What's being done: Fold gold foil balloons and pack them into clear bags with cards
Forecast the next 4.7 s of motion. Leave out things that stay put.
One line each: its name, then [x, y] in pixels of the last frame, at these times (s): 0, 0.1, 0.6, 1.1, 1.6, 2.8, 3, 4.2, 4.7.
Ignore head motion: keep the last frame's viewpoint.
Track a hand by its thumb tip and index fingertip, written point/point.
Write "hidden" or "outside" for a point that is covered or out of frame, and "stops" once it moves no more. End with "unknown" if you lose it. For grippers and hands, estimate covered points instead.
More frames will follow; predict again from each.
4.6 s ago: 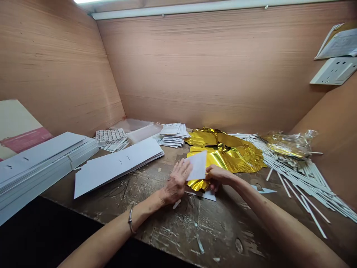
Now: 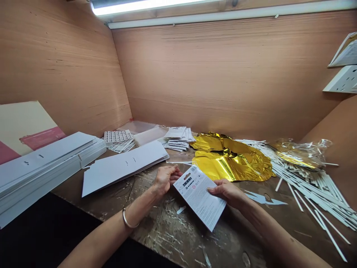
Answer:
white printed folding card: [201, 196] [198, 193] [198, 179] [205, 183] [204, 178] [200, 170] [200, 170] [201, 167] [196, 167]
clear plastic bag: [183, 175] [183, 173] [199, 176] [206, 182] [205, 178] [202, 174] [202, 174] [203, 168] [199, 169]
white plastic straw: hidden hidden hidden hidden hidden [330, 204] [332, 193] hidden [211, 180]
left hand: [179, 165]/[179, 171] [178, 165]/[178, 171] [195, 166]/[194, 169] [199, 187]/[203, 186] [197, 181]/[200, 180] [196, 184]/[197, 180] [196, 183]/[196, 182] [207, 181]/[207, 180] [198, 182]/[199, 182]
right hand: [208, 190]/[204, 190] [207, 187]/[204, 187] [211, 174]/[211, 163] [213, 185]/[210, 180] [214, 186]/[210, 182] [328, 200]/[330, 203] [329, 193]/[325, 194] [218, 165]/[217, 161] [216, 180]/[217, 175]

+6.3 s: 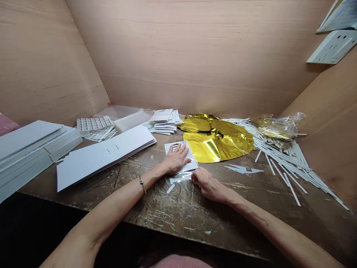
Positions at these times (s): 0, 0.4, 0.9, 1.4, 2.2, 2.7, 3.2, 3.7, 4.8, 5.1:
right hand: [199, 182]/[194, 183] [197, 177]/[195, 176] [196, 177]/[195, 178] [198, 176]/[193, 178] [197, 174]/[195, 175] [197, 180]/[197, 184] [193, 177]/[191, 178] [193, 178]/[192, 180] [192, 177]/[191, 180] [187, 180]/[187, 179]

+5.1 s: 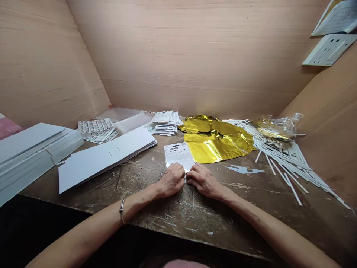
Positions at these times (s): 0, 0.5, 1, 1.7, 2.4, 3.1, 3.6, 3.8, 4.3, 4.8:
white printed folding card: [179, 157] [182, 159] [182, 147] [183, 150] [184, 143] [171, 128] [182, 126] [181, 138] [185, 148] [188, 148]
clear plastic bag: [179, 159] [182, 162] [182, 148] [183, 151] [184, 144] [171, 131] [182, 128] [181, 139] [185, 149] [188, 149]
left hand: [184, 177]/[183, 181] [171, 156]/[167, 149] [169, 147]/[183, 156] [183, 156]/[186, 152] [182, 153]/[186, 152] [164, 138]/[168, 137] [176, 136]/[179, 136] [174, 141]/[178, 142] [182, 153]/[177, 152] [181, 154]/[178, 156]
right hand: [189, 180]/[189, 180] [197, 169]/[198, 164] [199, 152]/[199, 153] [191, 168]/[190, 167] [189, 166]/[190, 169] [196, 236]/[187, 242] [116, 263]/[117, 256] [183, 178]/[176, 176] [195, 157]/[196, 160] [196, 155]/[200, 156]

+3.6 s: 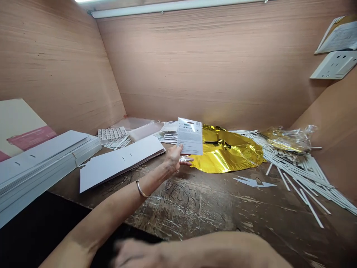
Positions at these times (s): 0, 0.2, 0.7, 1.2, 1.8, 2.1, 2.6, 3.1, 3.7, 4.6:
white printed folding card: [190, 136] [188, 147] [192, 158] [195, 157] [184, 129] [176, 125] [171, 125] stops
clear plastic bag: [190, 138] [188, 149] [192, 159] [195, 158] [184, 130] [176, 125] [171, 125] stops
large gold foil balloon: [227, 158] [227, 158] [227, 158] [227, 158] [227, 158] [227, 158] [219, 157] [220, 157] [227, 147] [210, 133]
left hand: [183, 146]/[187, 145] [182, 151]/[185, 151] [189, 163]/[184, 161] [188, 163]/[185, 165] [178, 135]/[173, 133] [170, 128]/[167, 127] [216, 143]/[216, 142] [232, 146]/[230, 148] [232, 140]/[234, 140] [191, 97]/[194, 96]
right hand: [126, 265]/[126, 259] [190, 187]/[183, 184] [202, 167]/[202, 170] [202, 165]/[207, 167] [190, 135]/[194, 139] [180, 126]/[184, 129] [244, 147]/[244, 140] [247, 149]/[247, 149] [257, 127]/[257, 138] [252, 140]/[257, 141]

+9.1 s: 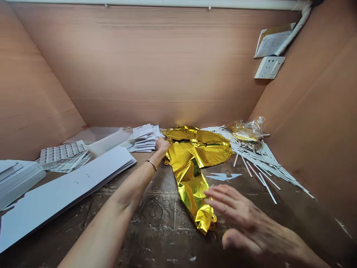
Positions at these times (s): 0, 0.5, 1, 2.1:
large gold foil balloon: [189, 181] [174, 175] stops
right hand: [220, 242]/[204, 205] [194, 204]/[184, 186] [205, 210]/[198, 210] [166, 167]/[167, 167]

